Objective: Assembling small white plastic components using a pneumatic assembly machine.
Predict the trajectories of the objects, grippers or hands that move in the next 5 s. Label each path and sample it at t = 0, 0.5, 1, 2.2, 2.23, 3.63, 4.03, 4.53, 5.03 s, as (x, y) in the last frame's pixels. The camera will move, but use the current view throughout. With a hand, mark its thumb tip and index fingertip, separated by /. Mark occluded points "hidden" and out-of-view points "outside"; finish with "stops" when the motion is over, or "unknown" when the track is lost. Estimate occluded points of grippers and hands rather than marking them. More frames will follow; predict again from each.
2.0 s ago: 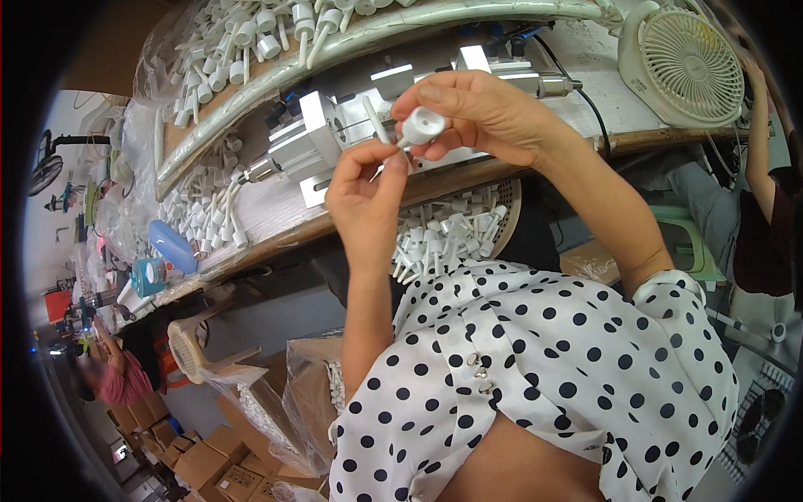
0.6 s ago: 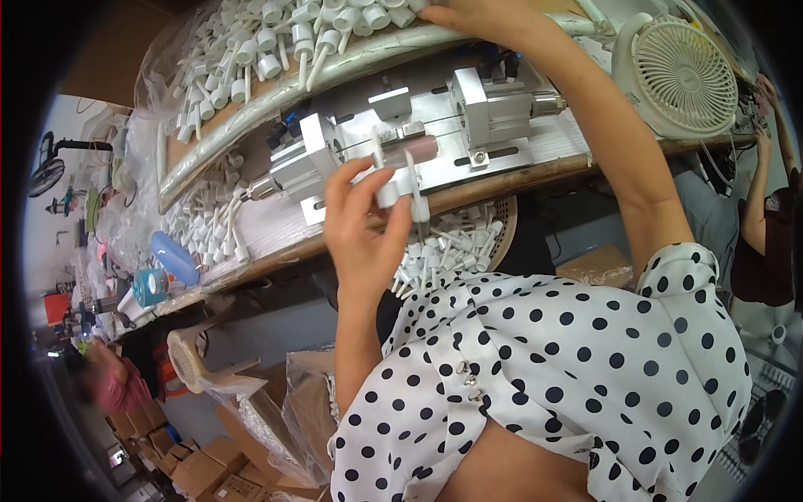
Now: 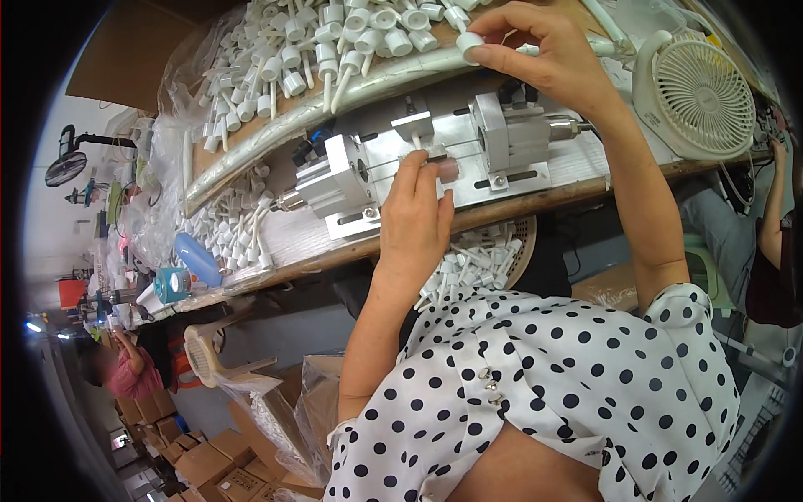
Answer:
white plastic nozzle cap: (469, 45) (423, 137) (437, 213) hidden hidden hidden hidden hidden hidden
white plastic nozzle cap: hidden hidden (439, 33) (428, 180) (430, 183) hidden hidden hidden hidden
white plastic nozzle cap: hidden hidden (308, 60) (391, 223) (394, 222) hidden hidden hidden hidden
white plastic nozzle cap: hidden hidden hidden hidden hidden (418, 142) (450, 234) hidden hidden
white plastic nozzle cap: hidden hidden hidden hidden hidden (339, 44) (284, 97) (415, 143) (412, 144)
white plastic nozzle cap: hidden hidden hidden hidden hidden hidden hidden (423, 34) (463, 92)
left hand: (447, 193)/(439, 168) (400, 216)/(396, 195) (306, 83)/(310, 75) (397, 226)/(383, 204) (401, 225)/(386, 203) (351, 46)/(339, 31) (294, 106)/(286, 106) (437, 177)/(430, 160) (437, 177)/(431, 164)
right hand: (476, 55)/(480, 43) (443, 189)/(444, 175) (455, 56)/(450, 37) (427, 170)/(413, 152) (421, 131)/(410, 109) (437, 196)/(437, 178) (391, 55)/(384, 38) (416, 30)/(412, 26) (464, 109)/(458, 91)

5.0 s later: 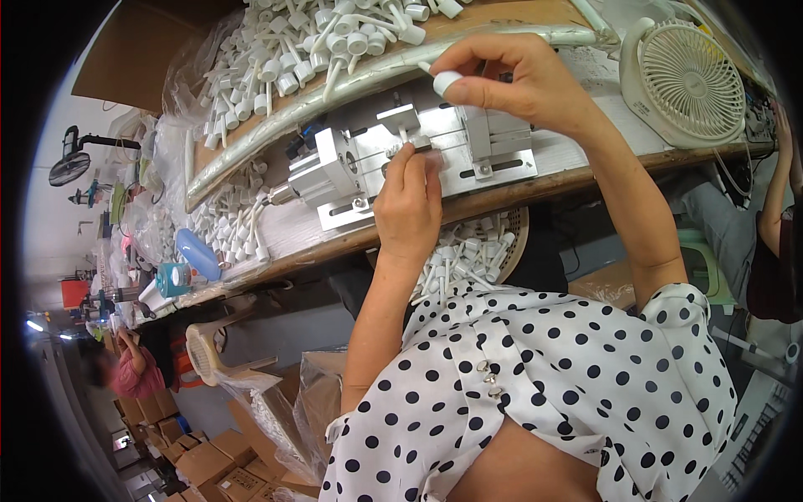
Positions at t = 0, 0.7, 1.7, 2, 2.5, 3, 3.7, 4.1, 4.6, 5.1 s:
white plastic nozzle cap: (445, 83) (411, 131) hidden hidden hidden hidden hidden hidden hidden hidden
white plastic nozzle cap: hidden hidden (319, 140) (405, 137) (409, 140) hidden hidden hidden hidden hidden
white plastic nozzle cap: hidden hidden (486, 23) (463, 58) (449, 127) (407, 135) hidden hidden hidden hidden
white plastic nozzle cap: hidden hidden hidden hidden hidden (255, 100) (237, 111) (404, 193) (408, 141) (407, 138)
white plastic nozzle cap: hidden hidden hidden hidden hidden hidden hidden hidden (475, 13) (477, 52)
left hand: (428, 168)/(422, 156) (377, 208)/(365, 188) (307, 134)/(300, 122) (435, 177)/(423, 160) (438, 188)/(425, 171) (260, 97)/(251, 86) (250, 115)/(239, 111) (416, 193)/(400, 182) (435, 184)/(421, 170) (438, 182)/(425, 161)
right hand: (445, 97)/(441, 82) (425, 176)/(421, 157) (476, 18)/(465, 13) (463, 68)/(455, 50) (449, 147)/(449, 113) (426, 192)/(425, 169) (447, 8)/outside (478, 11)/(491, 5) (467, 26)/(492, 24) (484, 62)/(475, 42)

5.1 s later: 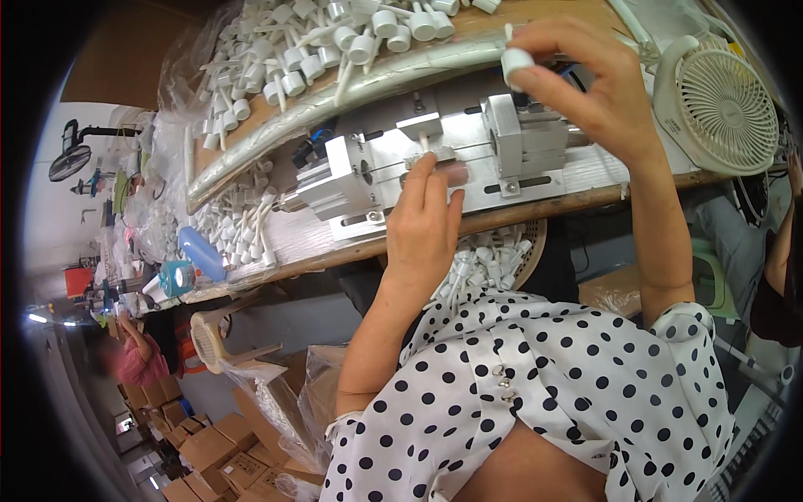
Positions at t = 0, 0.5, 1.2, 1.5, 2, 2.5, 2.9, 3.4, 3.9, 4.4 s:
white plastic nozzle cap: (516, 63) (422, 141) hidden hidden hidden hidden hidden hidden hidden hidden
white plastic nozzle cap: hidden hidden (294, 74) (283, 87) (335, 169) (418, 204) (425, 143) (429, 144) hidden hidden
white plastic nozzle cap: hidden hidden (481, 5) (515, 32) (424, 147) (449, 248) hidden hidden hidden hidden
white plastic nozzle cap: hidden hidden hidden hidden hidden hidden hidden (335, 36) outside (449, 139)
white plastic nozzle cap: hidden hidden hidden hidden hidden hidden hidden hidden (399, 46) (411, 145)
left hand: (456, 194)/(444, 172) (307, 88)/(297, 80) (305, 75)/(288, 58) (281, 79)/(279, 76) (334, 170)/(329, 153) (429, 210)/(422, 190) (450, 187)/(444, 168) (459, 192)/(450, 176) (413, 73)/(387, 59) (409, 161)/(393, 128)
right hand: (524, 76)/(513, 50) (448, 202)/(450, 182) (485, 10)/(469, 3) (520, 53)/(504, 38) (444, 196)/(447, 187) outside (372, 13)/(383, 5) (333, 51)/(359, 23) outside (441, 149)/(428, 115)

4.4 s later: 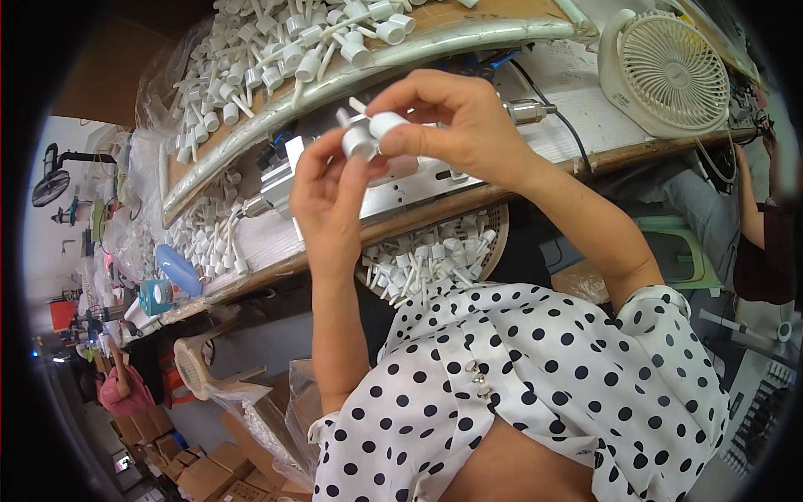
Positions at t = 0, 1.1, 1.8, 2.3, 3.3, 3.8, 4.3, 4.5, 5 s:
white plastic nozzle cap: (386, 125) (419, 242) hidden hidden hidden hidden hidden hidden hidden
white plastic nozzle cap: (358, 139) (383, 184) (388, 191) hidden hidden hidden hidden hidden hidden
white plastic nozzle cap: hidden (390, 29) (422, 101) (375, 143) hidden hidden hidden hidden hidden
white plastic nozzle cap: hidden hidden hidden outside (359, 166) (377, 144) (401, 197) (401, 197) hidden
white plastic nozzle cap: hidden hidden hidden hidden (408, 25) (417, 35) (373, 140) (376, 140) (408, 213)
white plastic nozzle cap: hidden hidden hidden hidden hidden hidden (304, 70) (321, 60) (289, 149)
left hand: (358, 155)/(343, 128) (379, 198)/(379, 173) (384, 127)/(373, 105) (402, 7)/(362, 13) (352, 175)/(352, 148) (390, 199)/(396, 169) (324, 82)/(317, 59) (324, 65)/(317, 48) (308, 139)/(299, 140)
right hand: (384, 139)/(372, 110) (387, 38)/(396, 24) (435, 106)/(411, 89) (399, 188)/(396, 182) (408, 32)/(408, 21) (430, 43)/(416, 26) (402, 190)/(394, 171) (401, 193)/(396, 177) (459, 10)/outside

